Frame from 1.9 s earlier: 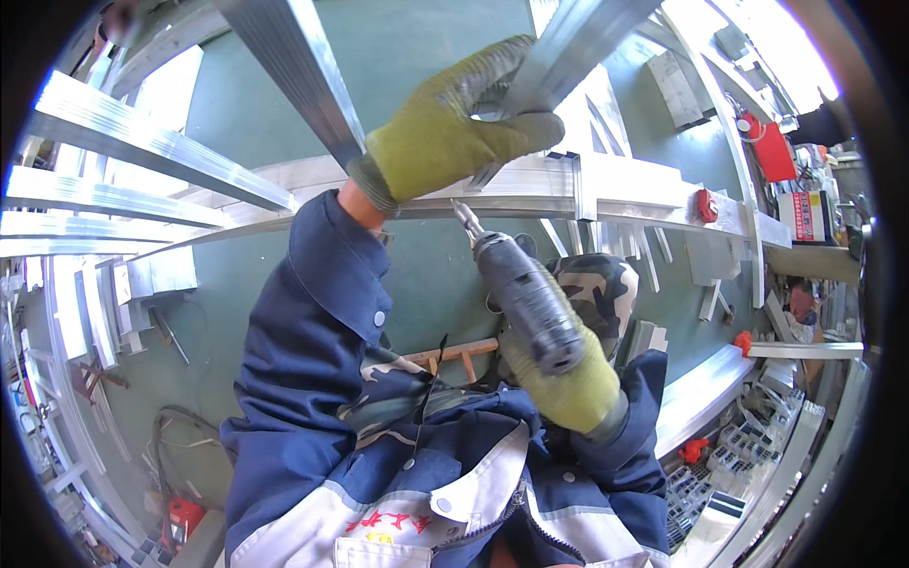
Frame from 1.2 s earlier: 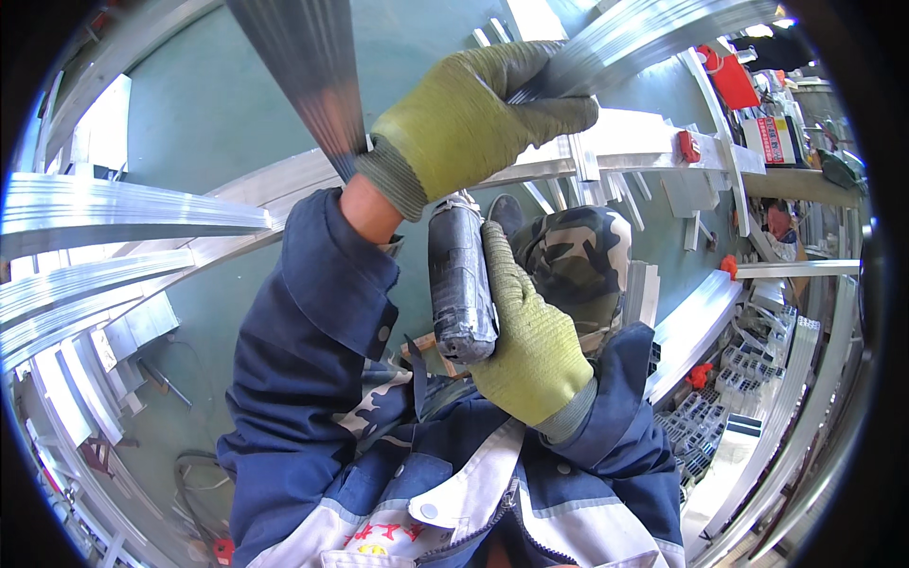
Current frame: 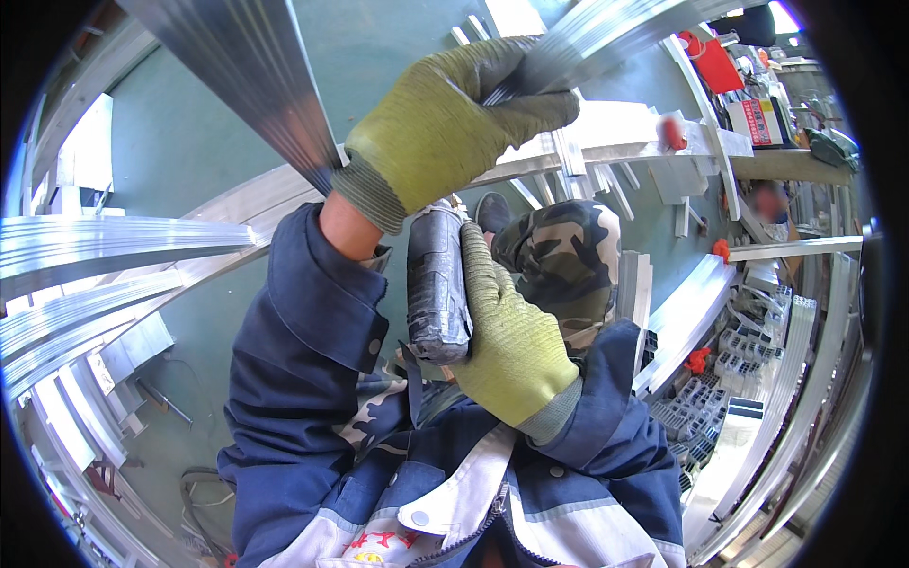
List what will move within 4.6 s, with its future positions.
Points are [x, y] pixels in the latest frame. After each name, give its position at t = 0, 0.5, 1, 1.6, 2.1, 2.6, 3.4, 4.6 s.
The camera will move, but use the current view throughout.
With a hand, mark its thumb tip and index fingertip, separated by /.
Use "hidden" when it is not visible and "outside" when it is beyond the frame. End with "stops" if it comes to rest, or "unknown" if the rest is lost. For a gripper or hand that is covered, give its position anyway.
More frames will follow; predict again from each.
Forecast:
gray handheld welding gun: [438, 281] [437, 283] [439, 287] [457, 294] [506, 267] [483, 263] [480, 269] [483, 276]
square aluminum tube: [504, 17] [504, 17] [504, 17] [504, 17] [504, 17] [504, 17] outside [534, 38]
right hand: [446, 343]/[479, 224] [443, 344]/[480, 223] [443, 349]/[480, 232] [461, 350]/[492, 242] [501, 302]/[502, 267] [480, 286]/[470, 276] [484, 287]/[474, 279] [483, 296]/[474, 290]

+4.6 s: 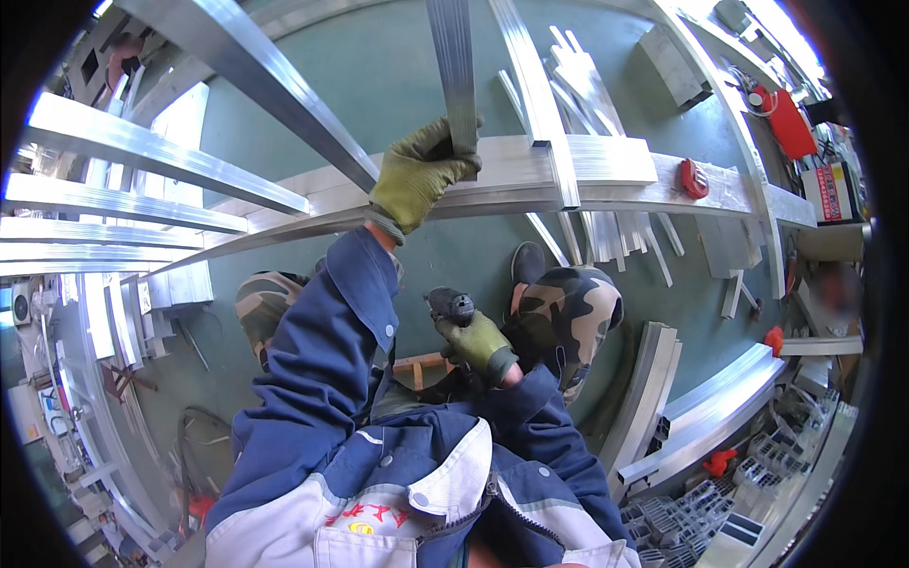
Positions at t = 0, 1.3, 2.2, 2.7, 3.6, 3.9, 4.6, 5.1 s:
gray handheld welding gun: [450, 305] [490, 304] stops
square aluminum tube: [454, 71] [512, 67] [519, 85] [517, 87] [517, 99] [517, 100] [508, 118] [500, 131]
right hand: [440, 323]/[443, 318] [487, 319]/[483, 319] stops

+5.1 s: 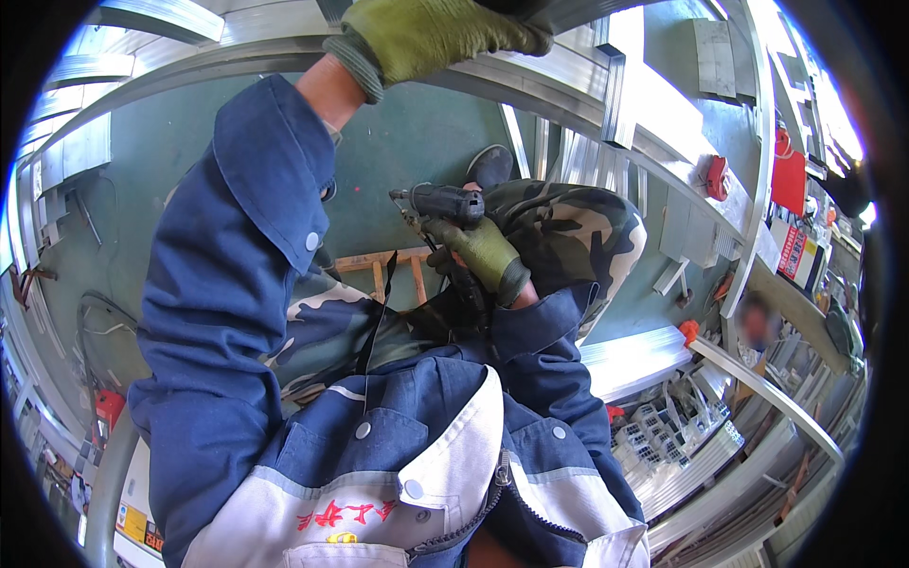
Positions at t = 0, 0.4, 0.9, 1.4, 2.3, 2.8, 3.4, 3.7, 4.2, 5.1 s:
gray handheld welding gun: [446, 203] [445, 203] [447, 204] [448, 202] [449, 201] [449, 201] [448, 201] [448, 201] [449, 201] [466, 200]
right hand: [432, 222]/[423, 219] [433, 222]/[423, 222] [435, 220]/[427, 219] [433, 222]/[427, 215] [438, 224]/[429, 214] [438, 224]/[428, 213] [437, 219]/[428, 217] [438, 219]/[429, 217] [438, 218]/[427, 216] [459, 229]/[444, 211]

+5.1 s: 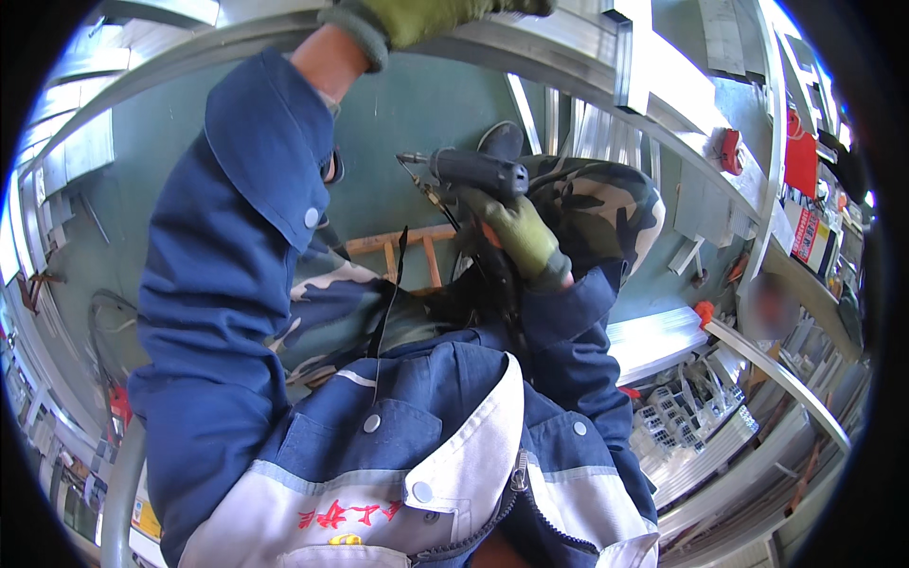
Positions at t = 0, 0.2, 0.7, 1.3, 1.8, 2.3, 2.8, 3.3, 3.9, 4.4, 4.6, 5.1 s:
gray handheld welding gun: [479, 173] [537, 186] [697, 184] [688, 145] [687, 140] [688, 142] [685, 148] [679, 161] [700, 198] [661, 204] [632, 196] [480, 159]
left hand: [544, 5]/outside [534, 5]/outside [520, 8]/outside [495, 8]/outside [492, 5]/outside [493, 6]/outside [487, 9]/outside [480, 7]/outside [515, 10]/outside [553, 0]/outside outside outside
right hand: [473, 203]/[456, 185] [526, 217]/[510, 194] [702, 217]/[659, 186] [683, 176]/[644, 139] [681, 171]/[638, 132] [676, 170]/[641, 124] [671, 179]/[637, 135] [667, 192]/[636, 146] [695, 232]/[650, 188] [643, 249]/[615, 191] [587, 256]/[569, 206] [452, 245]/[559, 112]

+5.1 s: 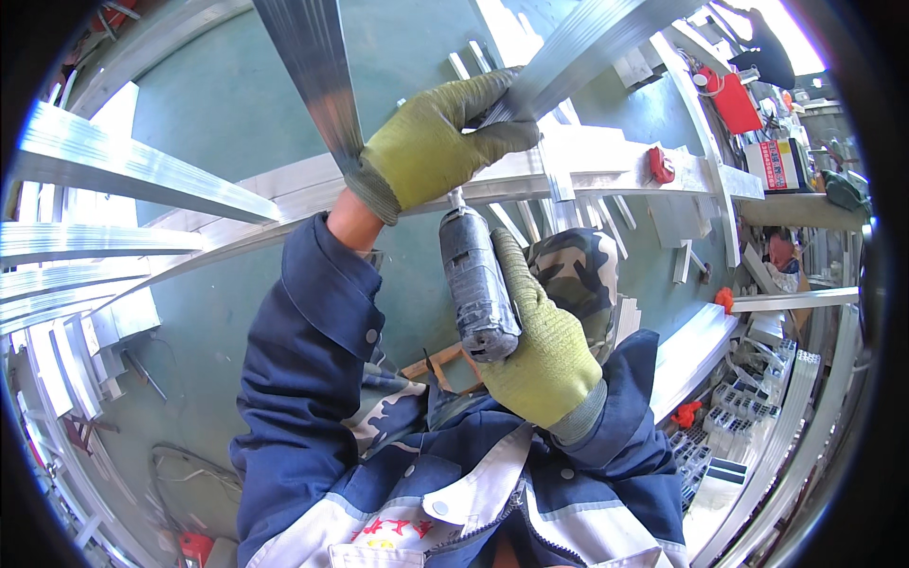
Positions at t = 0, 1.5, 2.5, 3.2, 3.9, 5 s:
gray handheld welding gun: [477, 284] [436, 265] [435, 272] [456, 294] [480, 283] [487, 287]
square aluminum tube: [582, 45] [564, 58] [564, 62] [563, 64] [581, 38] hidden
left hand: [528, 139]/[519, 93] [515, 138]/[516, 103] [526, 135]/[524, 107] [525, 134]/[520, 105] [509, 139]/[502, 100] [517, 198]/[508, 160]
right hand: [479, 338]/[510, 237] [452, 319]/[479, 235] [438, 321]/[480, 230] [451, 347]/[496, 248] [472, 306]/[475, 293] [472, 313]/[479, 299]

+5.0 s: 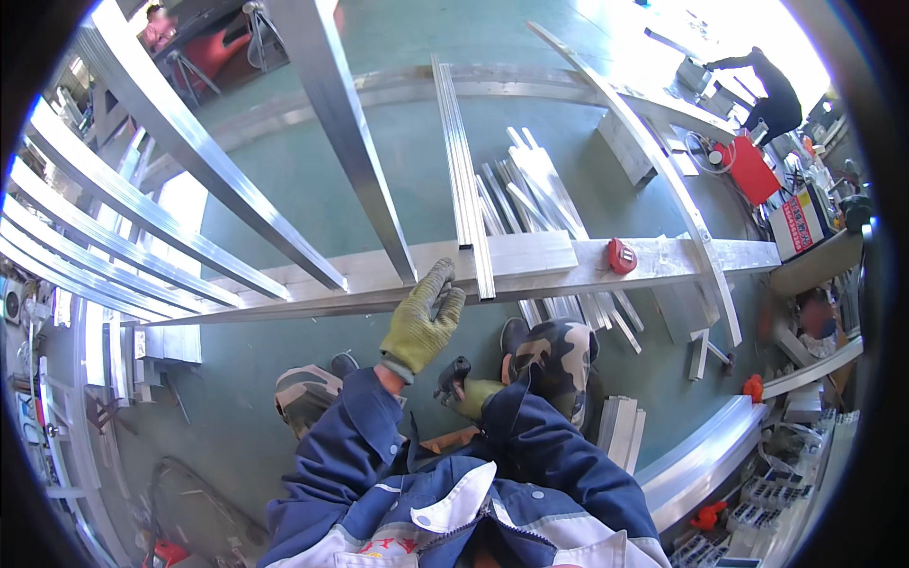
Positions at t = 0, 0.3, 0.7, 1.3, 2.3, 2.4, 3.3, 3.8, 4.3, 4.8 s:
square aluminum tube: [453, 156] [453, 156] [454, 148] [452, 141] [540, 164] [559, 156] [549, 164] [532, 166] [501, 206] [490, 234]
square aluminum tube: [469, 177] [469, 177] [478, 166] [569, 159] [551, 189] [551, 189] [551, 189] [551, 189] [551, 189] hidden
left hand: [452, 298]/[446, 267] [449, 249]/[437, 227] [450, 220]/[433, 207] [452, 220]/[432, 209] [495, 315]/[480, 281] [495, 324]/[479, 288] [462, 256]/[463, 232] [476, 256]/[474, 232] [477, 259]/[477, 236] [468, 260]/[473, 237]
right hand: [448, 402]/[460, 393] [485, 316]/[498, 293] [469, 291]/[496, 254] [568, 253]/[582, 229] [519, 227]/[506, 214] [516, 243]/[504, 228] [503, 227]/[497, 194] [489, 230]/[482, 197] [486, 224]/[478, 187] [483, 218]/[473, 185]

